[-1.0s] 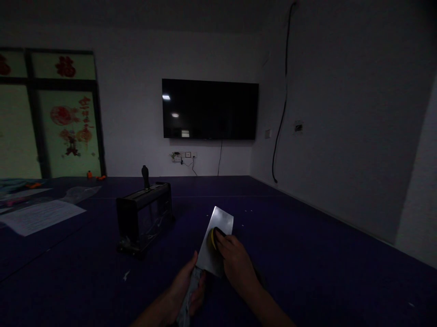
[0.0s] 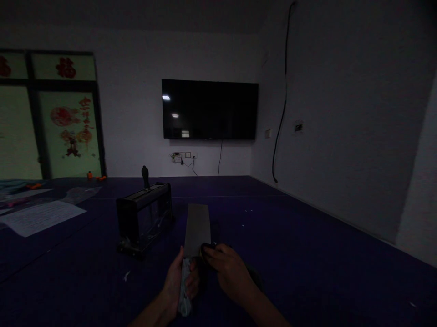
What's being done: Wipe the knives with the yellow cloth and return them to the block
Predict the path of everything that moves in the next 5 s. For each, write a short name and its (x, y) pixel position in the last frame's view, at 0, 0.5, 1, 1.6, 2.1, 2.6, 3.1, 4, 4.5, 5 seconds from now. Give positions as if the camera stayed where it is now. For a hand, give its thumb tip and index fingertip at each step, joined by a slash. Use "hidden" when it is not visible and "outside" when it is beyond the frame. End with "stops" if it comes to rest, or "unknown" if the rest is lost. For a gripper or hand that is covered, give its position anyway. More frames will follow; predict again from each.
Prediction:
steel cleaver with patterned handle: (194, 245) (187, 239) (212, 242) (210, 246) (207, 249) (199, 248) (201, 246) (198, 243) (206, 248) (213, 254)
yellow and gray cloth: (208, 254) (221, 260) (223, 273) (226, 271) (224, 271) (230, 263) (216, 262) (208, 253) (221, 241) (239, 232)
left hand: (184, 246)/(193, 270) (188, 246)/(188, 263) (206, 269)/(198, 269) (216, 280)/(222, 295) (220, 287)/(215, 294) (214, 274)/(208, 293) (219, 281)/(210, 303) (216, 277)/(209, 294) (221, 296)/(211, 296) (222, 311)/(209, 307)
right hand: (216, 266)/(199, 259) (226, 259)/(217, 252) (219, 244)/(222, 261) (222, 240)/(223, 253) (222, 239)/(220, 253) (234, 242)/(231, 240) (203, 281)/(196, 271) (214, 273)/(193, 259) (229, 251)/(210, 236) (244, 239)/(231, 218)

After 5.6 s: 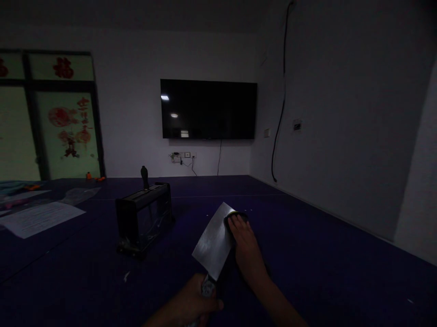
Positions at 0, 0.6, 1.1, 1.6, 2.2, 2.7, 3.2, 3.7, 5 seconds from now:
steel cleaver with patterned handle: (212, 253) (204, 246) (205, 239) (208, 238) (213, 244) (217, 256) (219, 259) (214, 254) (202, 238)
yellow and gray cloth: (237, 232) (223, 245) (220, 255) (217, 254) (222, 246) (237, 234) (245, 243) (241, 242) (227, 257)
left hand: (224, 308)/(210, 306) (223, 302)/(209, 298) (216, 303)/(219, 273) (216, 305)/(219, 273) (217, 313)/(216, 307) (216, 320)/(214, 302) (216, 322)/(215, 307) (217, 319)/(213, 307) (217, 292)/(217, 289)
right hand: (242, 240)/(227, 220) (224, 262)/(202, 248) (213, 278)/(191, 267) (212, 278)/(191, 262) (212, 269)/(201, 243) (226, 242)/(224, 220) (233, 235)/(235, 214) (221, 250)/(212, 228) (209, 281)/(188, 263)

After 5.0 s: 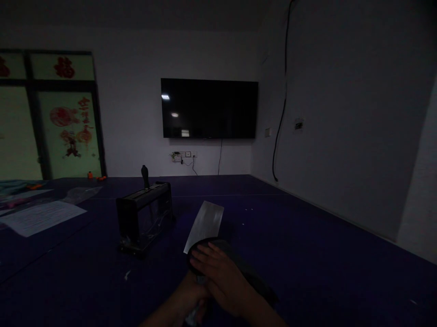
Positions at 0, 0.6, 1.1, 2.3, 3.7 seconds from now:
steel cleaver with patterned handle: (201, 238) (196, 240) (205, 248) (219, 259) (211, 246)
yellow and gray cloth: (227, 258) (226, 256) (228, 242) (247, 234) (240, 250)
left hand: (216, 293)/(216, 289) (214, 286)/(207, 294) (219, 306)/(208, 297) (219, 321)/(214, 311) (215, 311)/(215, 305)
right hand: (208, 281)/(187, 263) (211, 276)/(192, 259) (221, 257)/(207, 235) (236, 236)/(231, 215) (215, 262)/(198, 243)

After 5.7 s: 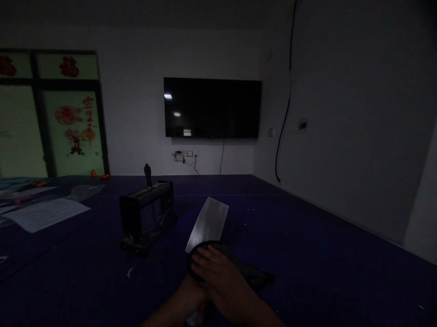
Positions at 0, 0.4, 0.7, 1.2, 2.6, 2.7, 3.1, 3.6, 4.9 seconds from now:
steel cleaver with patterned handle: (205, 238) (196, 241) (198, 243) (203, 244) (226, 243) (226, 243) (228, 251) (163, 157) (143, 164)
yellow and gray cloth: (231, 263) (226, 254) (224, 251) hidden (228, 283) stops
left hand: (221, 291)/(219, 285) (214, 283)/(205, 294) (217, 288)/(208, 286) (222, 295)/(210, 288) (213, 267)/(210, 249) (220, 273)/(213, 243) (236, 266)/(242, 249) (162, 127)/(157, 135) (153, 137)/(141, 144)
right hand: (208, 285)/(188, 269) (214, 268)/(198, 248) (220, 258)/(209, 246) unknown

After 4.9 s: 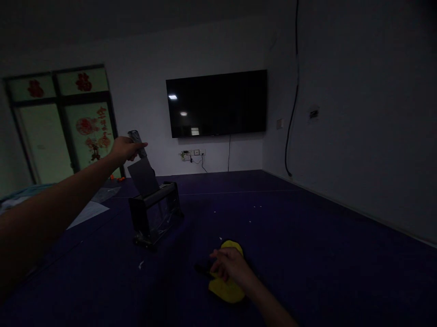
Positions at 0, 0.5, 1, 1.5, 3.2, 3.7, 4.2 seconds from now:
steel cleaver with patterned handle: (142, 170) (150, 181) (155, 181) (158, 180) (157, 184) stops
honing steel with black handle: (154, 176) (154, 176) (154, 176) (154, 176) (147, 157) (170, 194) (206, 251)
left hand: (149, 145)/(139, 153) (159, 163)/(149, 169) (165, 176)/(155, 184) (166, 179)/(155, 186) (151, 144)/(143, 148) unknown
right hand: (211, 249)/(210, 259) (212, 250)/(210, 259) (210, 250)/(208, 261) (211, 250)/(209, 261) (210, 251)/(208, 263) (204, 264)/(206, 266) (218, 265)/(215, 268)

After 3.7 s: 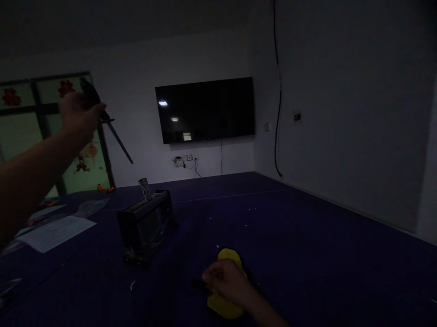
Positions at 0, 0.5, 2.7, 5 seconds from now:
yellow and gray cloth: (227, 284) (228, 284) (208, 263) (206, 272)
honing steel with black handle: (158, 204) (200, 267) (207, 255) (203, 264)
right hand: (201, 279)/(203, 281) (215, 279)/(213, 282) (215, 259)/(212, 256) (204, 271)/(202, 277)

